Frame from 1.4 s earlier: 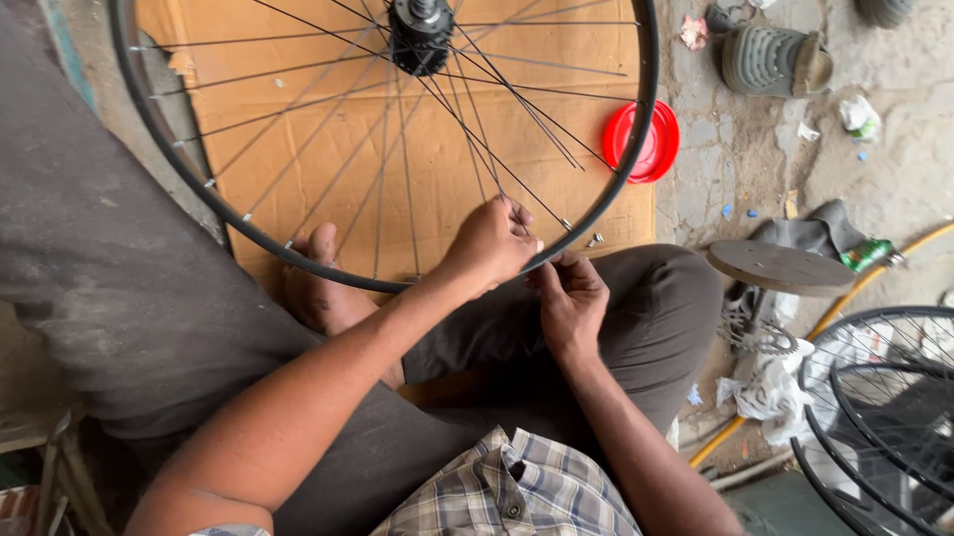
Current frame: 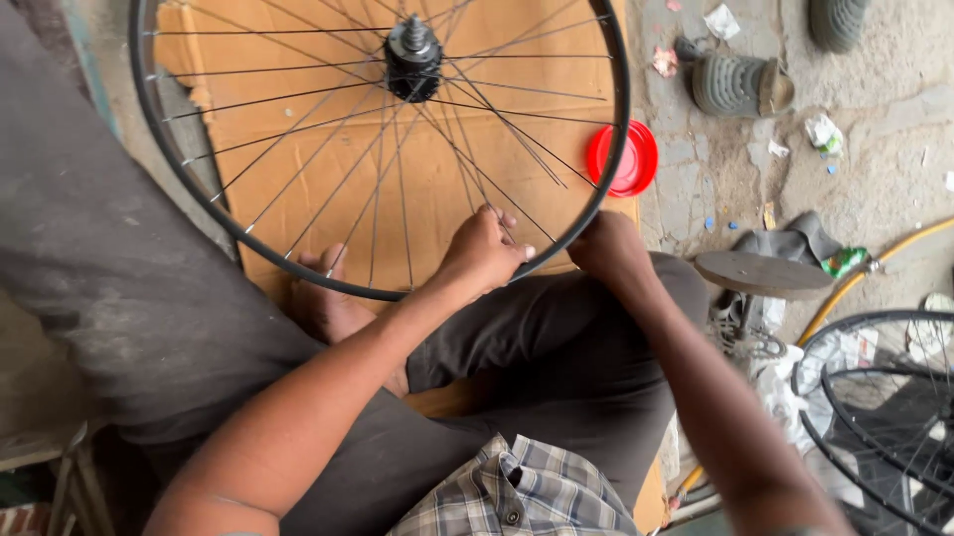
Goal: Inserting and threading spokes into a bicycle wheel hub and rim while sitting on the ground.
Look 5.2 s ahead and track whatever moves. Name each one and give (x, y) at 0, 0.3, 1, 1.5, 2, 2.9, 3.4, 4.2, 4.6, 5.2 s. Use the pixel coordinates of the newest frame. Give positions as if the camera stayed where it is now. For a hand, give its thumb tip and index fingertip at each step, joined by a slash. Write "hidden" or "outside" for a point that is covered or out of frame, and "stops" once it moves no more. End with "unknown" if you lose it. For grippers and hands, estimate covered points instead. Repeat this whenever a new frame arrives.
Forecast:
black spoked bicycle wheel: (410, 63) (410, 58) (411, 56) (414, 53) (423, 45) (411, 52) (416, 48) (413, 52) (418, 50) (427, 63)
left hand: (529, 248)/(506, 225) (527, 247)/(507, 229) (526, 247)/(510, 228) (529, 248)/(507, 219) (534, 244)/(509, 216) (527, 239)/(505, 212) (527, 238)/(502, 213) (525, 241)/(501, 214) (519, 248)/(496, 213) (512, 251)/(503, 250)
right hand: (574, 233)/(582, 235) (546, 289)/(542, 278) (528, 269)/(529, 266) (529, 270)/(531, 268) (532, 268)/(534, 266) (526, 261)/(534, 260) (528, 264)/(532, 263) (520, 265)/(527, 266) (517, 266)/(522, 269) (583, 271)/(587, 257)

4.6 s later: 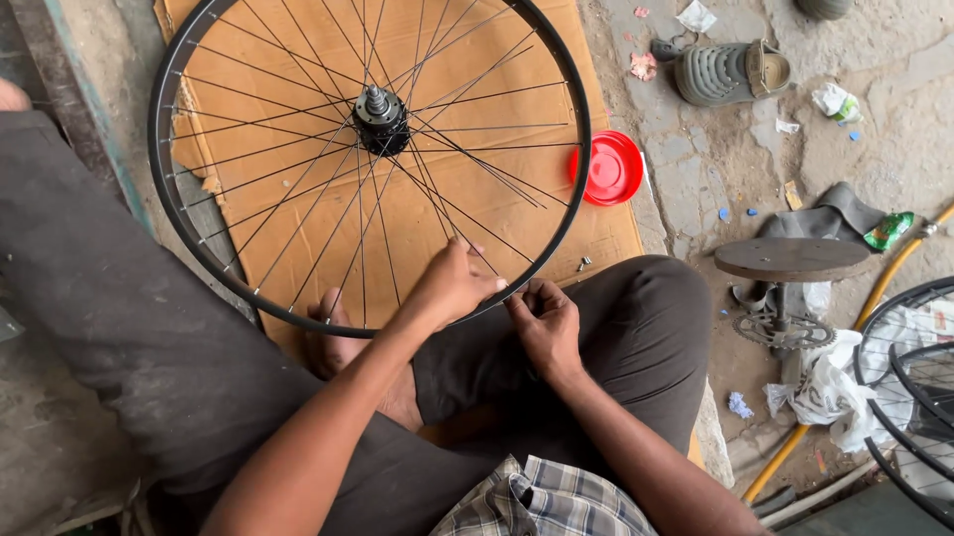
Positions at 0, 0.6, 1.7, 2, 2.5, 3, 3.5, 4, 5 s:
black spoked bicycle wheel: (379, 125) (390, 134) (375, 143) (374, 146) (372, 144) (375, 144) (376, 141) (384, 135) (390, 144)
small silver spoke nipple: hidden hidden hidden (516, 322) (523, 310) (522, 319) (502, 301) (504, 298) hidden
left hand: (503, 280)/(478, 252) (500, 283)/(492, 284) (505, 279)/(493, 280) (504, 281)/(491, 280) (504, 280)/(492, 280) (504, 279)/(493, 279) (504, 278)/(492, 275) (496, 286)/(492, 286) (506, 291)/(498, 292)
right hand: (506, 297)/(513, 299) (570, 291)/(572, 277) (521, 331)/(513, 319) (519, 327)/(519, 312) (529, 312)/(523, 303) (526, 318)/(518, 309) (510, 312)/(512, 313) (509, 306)/(511, 303) (506, 311)/(508, 306)

